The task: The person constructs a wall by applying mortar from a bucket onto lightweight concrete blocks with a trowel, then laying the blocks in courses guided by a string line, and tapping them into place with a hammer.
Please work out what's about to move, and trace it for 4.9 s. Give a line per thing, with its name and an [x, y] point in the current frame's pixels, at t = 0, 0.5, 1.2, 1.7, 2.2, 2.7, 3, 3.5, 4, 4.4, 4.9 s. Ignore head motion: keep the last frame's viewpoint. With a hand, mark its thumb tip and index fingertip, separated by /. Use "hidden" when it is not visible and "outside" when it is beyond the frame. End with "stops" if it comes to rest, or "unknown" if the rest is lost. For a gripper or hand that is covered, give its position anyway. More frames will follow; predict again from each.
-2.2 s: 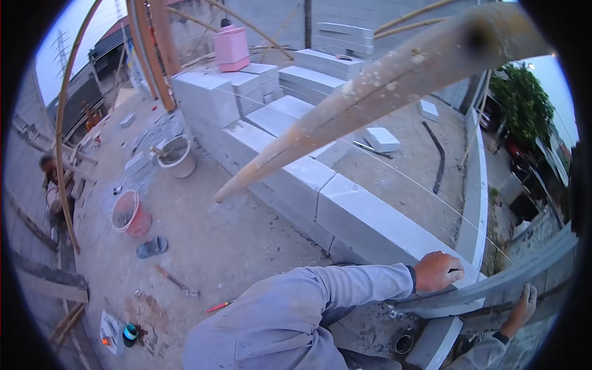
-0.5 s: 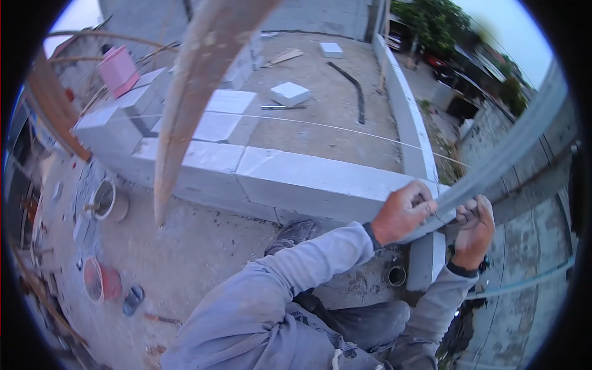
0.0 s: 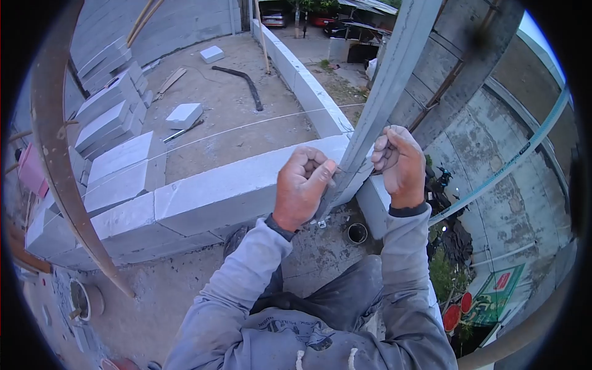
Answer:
white string line: [254, 123] [254, 123] [254, 123] [254, 123] [254, 123] [254, 123] [254, 123] [247, 121] [186, 141] [179, 144] [178, 146]
left hand: [332, 165]/[327, 164] [365, 167]/[358, 164] [380, 156]/[374, 153] [308, 137]/[302, 134] [290, 105]/[283, 102] [338, 149]/[312, 119] [338, 132]/[340, 128] [361, 94]/[368, 92] [375, 91]/[377, 93] [375, 91]/[384, 90] [375, 90]/[388, 92]
right hand: [395, 130]/[388, 130] [415, 125]/[408, 124] [420, 115]/[413, 114] [388, 123]/[381, 125] [367, 111]/[386, 102] [370, 100]/[388, 102] [371, 101]/[391, 104] [368, 100]/[389, 105] [369, 101]/[382, 83] [363, 103]/[421, 102] [375, 112]/[423, 113]

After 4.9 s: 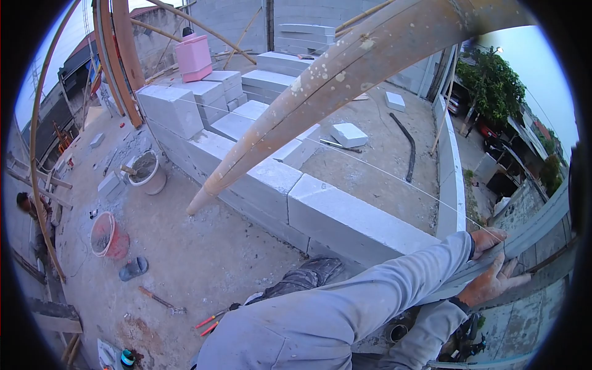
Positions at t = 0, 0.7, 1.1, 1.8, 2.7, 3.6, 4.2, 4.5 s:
white string line: [384, 172] [384, 172] [376, 168] hidden hidden [130, 84] stops
left hand: [511, 237]/[516, 244] [510, 236]/[514, 244] [511, 234]/[515, 243] [248, 290]/[244, 296] [97, 122]/[99, 127] [131, 90]/[133, 91] stops
right hand: [505, 254]/[526, 274] [517, 258]/[517, 253] [517, 254]/[523, 250] [431, 312]/[433, 313] [122, 99]/[127, 104] [124, 96]/[132, 91] stops

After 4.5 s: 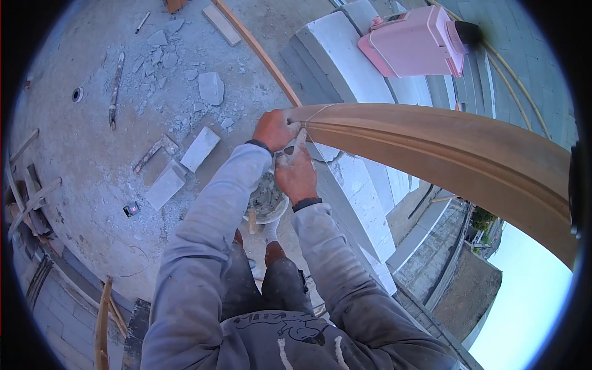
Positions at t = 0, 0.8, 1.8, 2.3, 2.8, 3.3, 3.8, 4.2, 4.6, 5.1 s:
wooden-handled trowel: [253, 216] [253, 216] [253, 216] [253, 216] [253, 216] [267, 210] [252, 214] [272, 221] [256, 195] [272, 200]
white string line: [314, 115] [313, 114] [312, 139] [307, 132] stops
left hand: [298, 125]/[292, 122] [300, 122]/[293, 119] [299, 127]/[296, 127] [211, 206]/[209, 204] [249, 251]/[243, 251] [226, 223]/[227, 224] [222, 212]/[227, 212] [229, 207]/[229, 206] [236, 209]/[235, 207] [238, 208]/[236, 207]
right hand: [284, 157]/[307, 133] [284, 154]/[304, 133] [280, 226]/[290, 204] [290, 250]/[289, 239] [269, 226]/[270, 221] [264, 216]/[267, 216] [252, 228]/[255, 216] [281, 229]/[280, 219] [266, 214]/[269, 206] [285, 214]/[287, 205]

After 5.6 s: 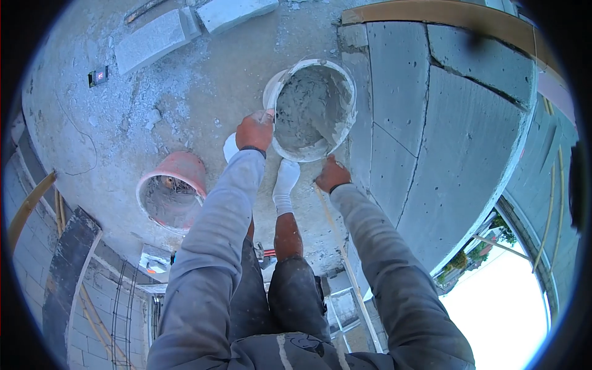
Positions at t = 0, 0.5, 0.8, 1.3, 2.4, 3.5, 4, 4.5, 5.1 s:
wooden-handled trowel: [327, 148] [320, 159] [312, 161] [313, 139] [552, 192] [560, 217] [552, 203] [523, 259] [494, 291]
left hand: [272, 112]/[266, 113] [281, 107]/[274, 118] [284, 109]/[278, 125] [266, 108]/[264, 116] [290, 241]/[296, 222] [291, 274]/[289, 251] [321, 296]/[310, 267] [324, 304]/[312, 276] [339, 308]/[325, 276]
right hand: [323, 175]/[332, 160] [317, 189]/[327, 171] [306, 190]/[313, 173] [306, 167]/[306, 166] [512, 214]/[516, 198] [543, 220]/[528, 211] [538, 205]/[524, 196] [508, 256]/[497, 251] [481, 287]/[470, 284]

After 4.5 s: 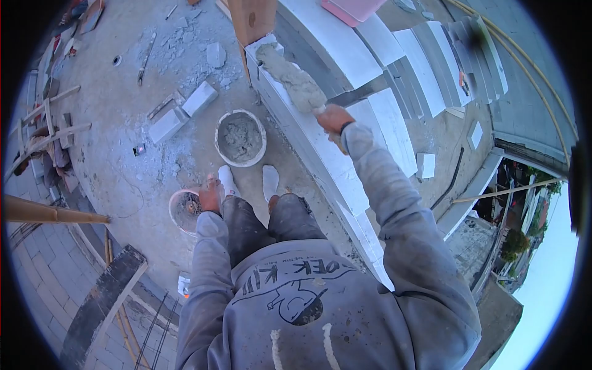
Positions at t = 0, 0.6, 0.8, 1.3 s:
wooden-handled trowel: [312, 103] [338, 143] [316, 107] [277, 54]
left hand: [209, 174]/[215, 177] [208, 168]/[215, 171] [206, 171]/[212, 174] [202, 184]/[209, 190]
right hand: [318, 115]/[321, 122] [341, 155]/[348, 166] [318, 114]/[322, 127] [283, 68]/[292, 70]

